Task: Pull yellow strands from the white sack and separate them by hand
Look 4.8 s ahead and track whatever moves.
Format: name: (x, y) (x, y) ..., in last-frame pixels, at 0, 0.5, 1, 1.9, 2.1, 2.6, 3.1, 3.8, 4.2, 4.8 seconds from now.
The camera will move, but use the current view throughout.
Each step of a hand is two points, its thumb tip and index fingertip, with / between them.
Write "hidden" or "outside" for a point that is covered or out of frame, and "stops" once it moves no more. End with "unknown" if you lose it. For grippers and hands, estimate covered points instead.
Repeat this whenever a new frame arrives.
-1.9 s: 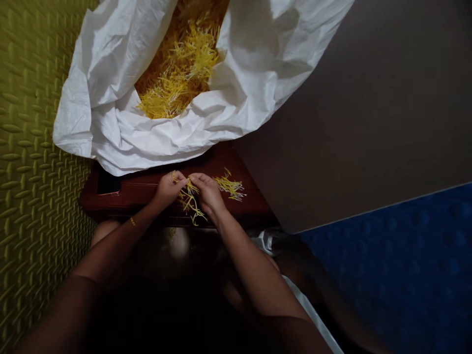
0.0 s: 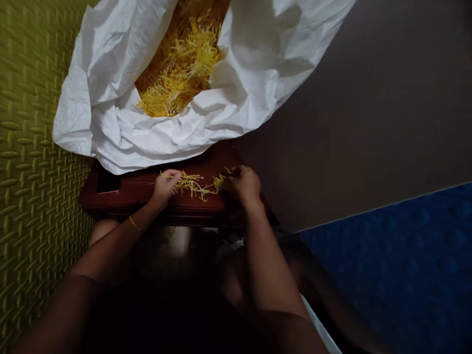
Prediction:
small tangle of yellow strands: (189, 184) (187, 187) (185, 197) (184, 200) (184, 199) (188, 194) (184, 185) (187, 195) (189, 195) (186, 191)
left hand: (181, 176)/(182, 177) (184, 178)/(185, 180) (189, 182)/(186, 182) (185, 183)/(184, 186) (184, 182)/(185, 185) (187, 180)/(188, 184) (178, 174)/(179, 176) (185, 178)/(184, 182) (187, 179)/(187, 182) (182, 172)/(183, 177)
right hand: (228, 173)/(230, 173) (188, 179)/(186, 179) (191, 177)/(189, 177) (188, 179)/(186, 182) (188, 179)/(186, 182) (207, 168)/(208, 171) (223, 169)/(222, 163) (186, 180)/(183, 180) (194, 174)/(193, 176) (241, 160)/(240, 163)

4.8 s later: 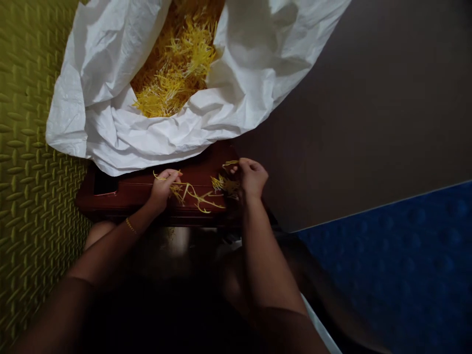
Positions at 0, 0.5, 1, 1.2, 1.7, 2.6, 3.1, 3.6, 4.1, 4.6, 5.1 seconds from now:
small tangle of yellow strands: (184, 191) (174, 177) (177, 181) (184, 178) (185, 178) (182, 180) (183, 184) (184, 183) (184, 186) (183, 189) (178, 187)
left hand: (179, 172)/(181, 177) (168, 167)/(174, 172) (171, 165)/(183, 172) (175, 166)/(182, 169) (179, 169)/(181, 165) (186, 177)/(180, 177) (186, 182)/(182, 181) (188, 183)/(184, 181) (186, 181)/(183, 182) (185, 183)/(185, 185) (182, 176)/(179, 178)
right hand: (240, 159)/(239, 161) (233, 165)/(229, 153) (187, 181)/(182, 175) (193, 175)/(189, 175) (188, 180)/(187, 180) (188, 178)/(183, 176) (187, 178)/(183, 176) (188, 178)/(185, 177) (187, 179)/(186, 180) (188, 180)/(185, 182) (228, 172)/(225, 169)

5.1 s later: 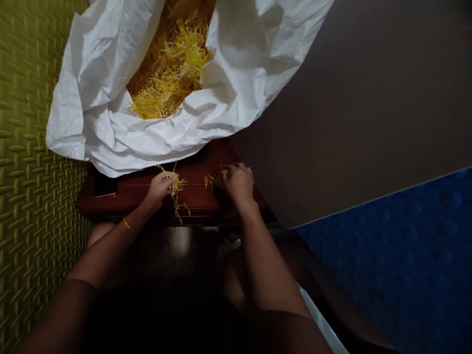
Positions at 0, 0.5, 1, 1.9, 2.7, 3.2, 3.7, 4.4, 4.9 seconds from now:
right hand: (225, 172)/(223, 170) (183, 181)/(182, 180) (186, 179)/(180, 177) (212, 171)/(210, 173) (183, 181)/(180, 180) (185, 178)/(184, 179) (208, 164)/(206, 168) (185, 178)/(186, 172) (195, 172)/(196, 173)

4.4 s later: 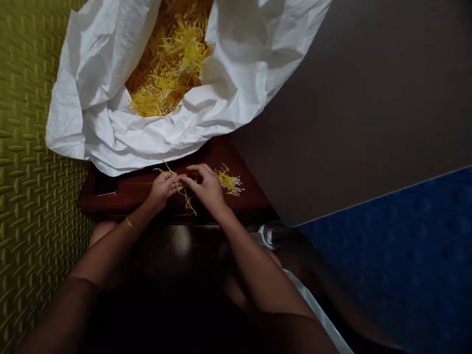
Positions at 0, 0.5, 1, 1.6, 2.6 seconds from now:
aligned bundle of white-tipped yellow strands: (229, 182) (229, 182) (229, 182) (216, 176) (223, 164)
left hand: (178, 174)/(176, 176) (173, 174)/(173, 175) (169, 172)/(171, 171) (187, 188)/(189, 191) (164, 234)/(166, 230)
right hand: (185, 176)/(186, 170) (194, 170)/(195, 172) (231, 169)/(227, 168) (212, 165)/(215, 166) (214, 162)/(218, 167)

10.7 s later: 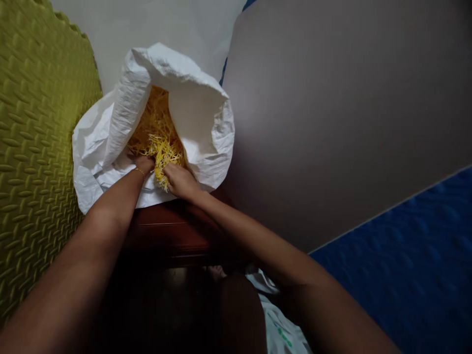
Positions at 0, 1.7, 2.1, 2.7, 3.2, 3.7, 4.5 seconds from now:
large white sack: (159, 128) (165, 145) (162, 152) (168, 149) (162, 137) (160, 138) (168, 149)
large clump of yellow strands: (164, 155) (156, 143) (156, 149) (154, 152) (147, 164) (145, 164) (135, 181)
right hand: (169, 177)/(163, 177) (163, 160)/(170, 135) (166, 152)/(164, 134) (183, 148)/(191, 128) (180, 152)/(190, 133) (176, 150)/(184, 132) (152, 168)/(154, 145)

